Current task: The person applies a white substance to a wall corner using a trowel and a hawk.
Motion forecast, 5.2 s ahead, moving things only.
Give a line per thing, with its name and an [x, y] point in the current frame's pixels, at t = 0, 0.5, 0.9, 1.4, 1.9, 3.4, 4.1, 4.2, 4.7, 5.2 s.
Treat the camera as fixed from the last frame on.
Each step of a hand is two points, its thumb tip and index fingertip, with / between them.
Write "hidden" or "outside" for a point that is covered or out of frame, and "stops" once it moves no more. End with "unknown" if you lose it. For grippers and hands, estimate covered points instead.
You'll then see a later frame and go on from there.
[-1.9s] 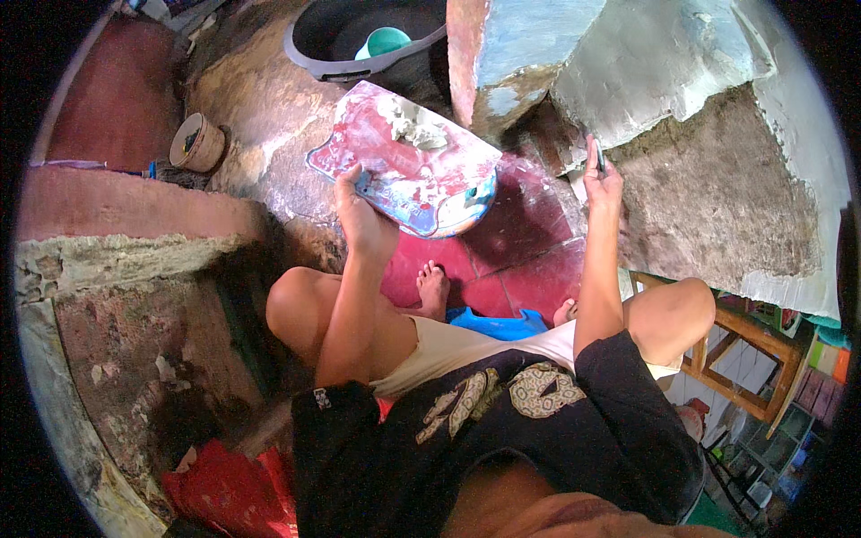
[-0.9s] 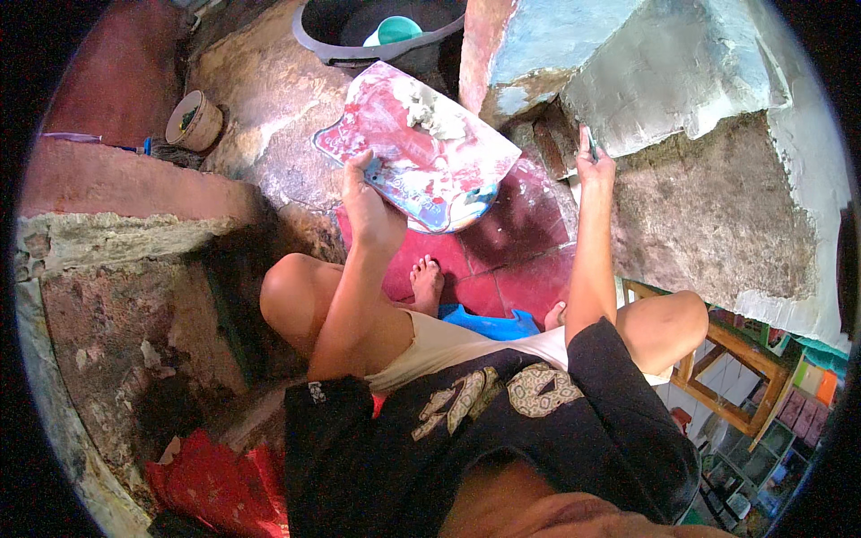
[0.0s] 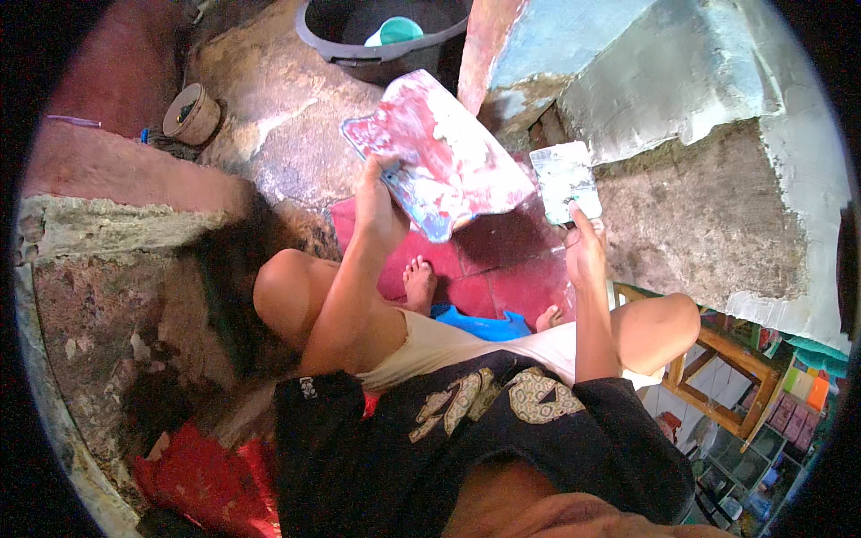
pink and blue plastic board used as a hawk: [435, 156] [484, 175] [455, 177] [407, 153] stops
flat metal trowel blade: [565, 182] [549, 161] [555, 180] [536, 184] [582, 169] [586, 191] [581, 183] [574, 174] [577, 182] [581, 181]
left hand: [389, 155]/[404, 155] [413, 160]/[436, 147] [386, 163]/[413, 145] [334, 154]/[353, 135] [341, 158]/[356, 140] stops
right hand: [574, 208]/[570, 195] [585, 188]/[564, 168] [581, 210]/[563, 185] [542, 203]/[544, 200] [582, 183]/[585, 185] [576, 200]/[583, 204] [573, 190]/[579, 195] [570, 183]/[575, 188] [574, 192]/[580, 195] [578, 194]/[585, 195]

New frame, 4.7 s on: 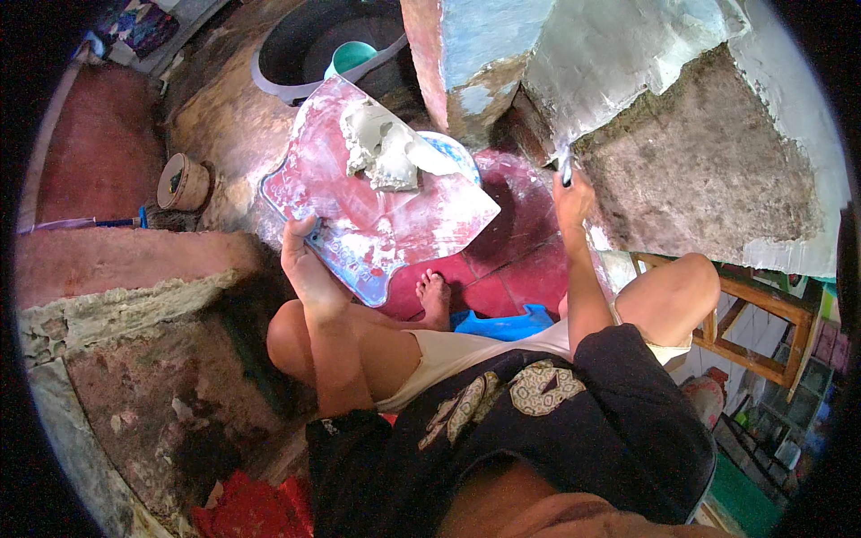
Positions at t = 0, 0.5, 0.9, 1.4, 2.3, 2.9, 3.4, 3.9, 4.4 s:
flat metal trowel blade: [564, 160] [568, 157] [566, 162] [568, 150] [555, 133] [574, 149] [565, 141] [579, 159] [583, 146]
right hand: [563, 171]/[570, 172] [567, 171]/[575, 170] [566, 174]/[573, 174] [566, 157]/[574, 158] [547, 141]/[561, 137] [569, 159]/[582, 155] [562, 152]/[574, 144] [582, 169]/[588, 170] [589, 152]/[601, 156]

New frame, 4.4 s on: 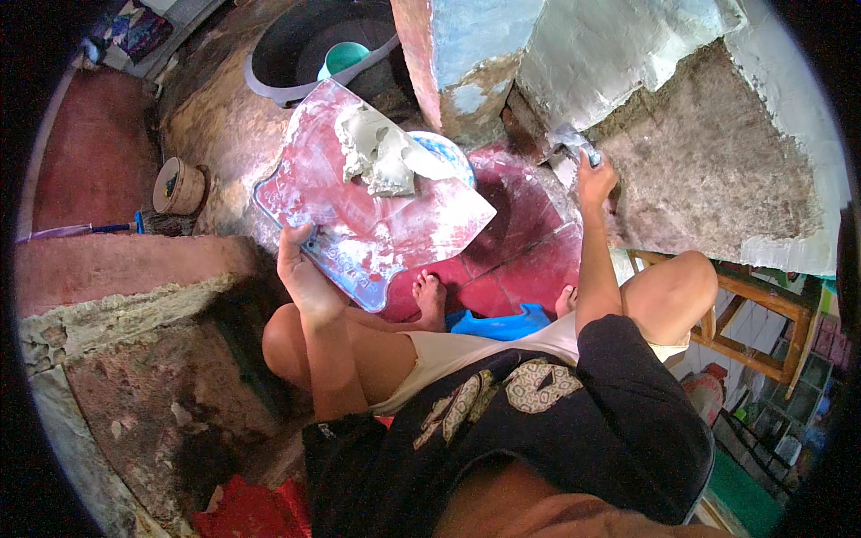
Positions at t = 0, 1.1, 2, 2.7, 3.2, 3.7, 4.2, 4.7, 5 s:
pink and blue plastic board used as a hawk: [367, 196] [369, 194] [365, 193] [368, 192] [369, 192] [363, 191] [417, 214] [345, 194] [334, 202]
flat metal trowel blade: [579, 144] [568, 146] [570, 139] [581, 140] [562, 135] [599, 143] [487, 189] [564, 184] [537, 185]
left hand: [303, 226]/[310, 202] [305, 226]/[313, 202] [307, 221]/[314, 197] [308, 222]/[318, 197] [310, 221]/[319, 196] [315, 220]/[327, 196] [349, 222]/[369, 189] [275, 228]/[285, 194] [268, 238]/[276, 207]
right hand: [584, 149]/[597, 154] [568, 149]/[573, 147] [571, 142]/[579, 141] [586, 144]/[593, 142] [562, 140]/[569, 138] [607, 145]/[613, 143] [501, 163]/[484, 167] [559, 189]/[564, 186] [547, 194]/[546, 187]

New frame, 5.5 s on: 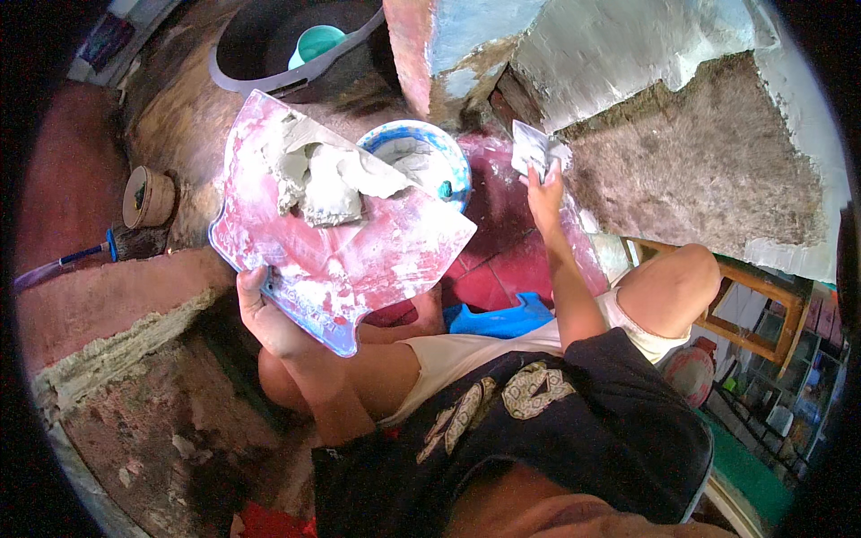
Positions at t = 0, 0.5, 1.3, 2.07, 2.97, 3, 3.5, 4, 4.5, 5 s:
flat metal trowel blade: [535, 151] [557, 128] [566, 139] [576, 139] [557, 148] [553, 144] [570, 148] [569, 141] [566, 139] [554, 127]
right hand: [531, 167]/[542, 155] [558, 134]/[564, 130] [571, 149]/[582, 146] [583, 149]/[590, 144] [561, 160]/[567, 157] [559, 154]/[566, 152] [569, 157]/[574, 158] [569, 151]/[574, 154] [568, 149]/[575, 149] [559, 135]/[564, 134]

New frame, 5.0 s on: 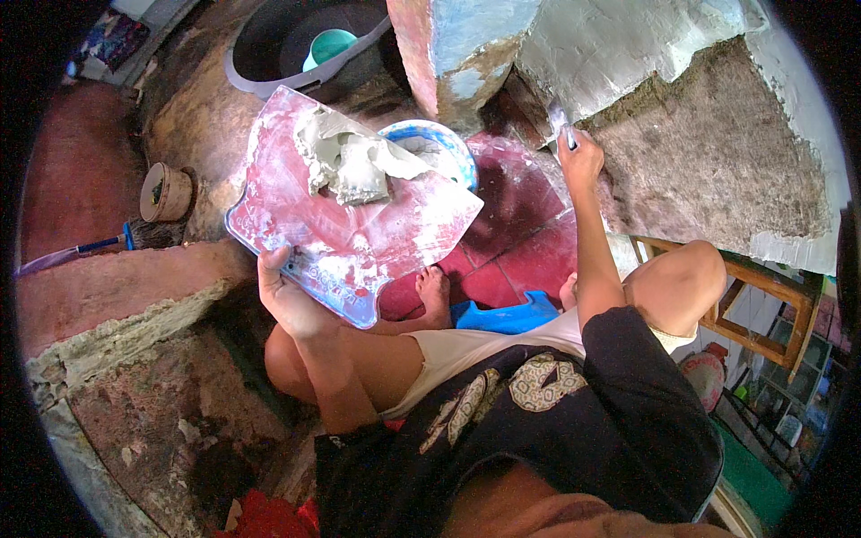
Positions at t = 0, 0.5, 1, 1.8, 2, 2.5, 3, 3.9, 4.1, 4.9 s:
pink and blue plastic board used as a hawk: [344, 206] [349, 209] [347, 208] [445, 217] [475, 239] [460, 247] [468, 245] [458, 253] [464, 260] [462, 265]
flat metal trowel blade: [561, 126] [574, 148] [566, 132] [591, 166] [564, 173] [612, 184] [646, 97] [609, 114] [596, 111] [541, 176]
left hand: [279, 250]/[283, 213] [284, 253]/[287, 214] [284, 254]/[287, 214] [379, 215]/[395, 196] [407, 227]/[434, 197] [379, 242]/[420, 194] [407, 226]/[430, 199] [403, 229]/[426, 210] [419, 233]/[438, 221] [421, 223]/[442, 213]
right hand: [566, 134]/[571, 134] [578, 157]/[581, 156] [569, 142]/[574, 144] [599, 154]/[589, 138] [574, 154]/[555, 141] [621, 153]/[592, 143] [610, 103]/[598, 102] [636, 104]/[621, 87] [614, 79]/[597, 61] [539, 147]/[528, 129]

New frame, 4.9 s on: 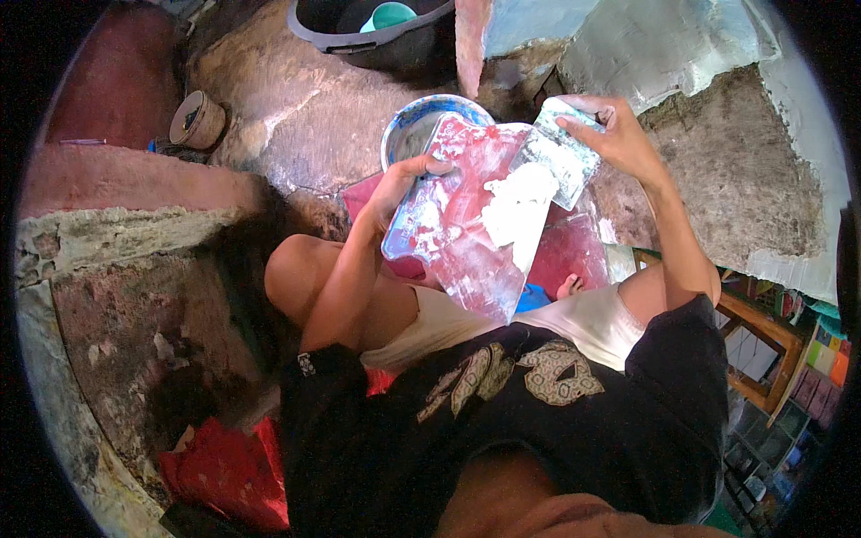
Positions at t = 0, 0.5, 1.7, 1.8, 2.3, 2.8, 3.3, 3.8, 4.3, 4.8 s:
pink and blue plastic board used as a hawk: [474, 215] [473, 198] [464, 177] [465, 178] [465, 174] [459, 172] [450, 151] [454, 169] [420, 148] [435, 156]
flat metal trowel blade: [561, 151] [546, 171] [532, 162] [537, 162] [525, 146] [541, 155] [583, 98] [501, 98] [512, 172] [572, 107]
left hand: [446, 166]/[465, 165] [437, 158]/[452, 157] [420, 137]/[445, 138] [420, 138]/[445, 138] [409, 139]/[437, 132] [399, 141]/[423, 134] [390, 134]/[409, 130] [394, 141]/[415, 134] [357, 143]/[380, 126] [370, 138]/[388, 131]
right hand: [563, 123]/[556, 109] [547, 147]/[540, 137] [578, 181]/[582, 184] [577, 183]/[583, 184] [569, 178]/[582, 181] [583, 192]/[586, 195] [612, 144]/[609, 121] [544, 145]/[520, 106] [522, 192]/[503, 162] [599, 147]/[593, 131]

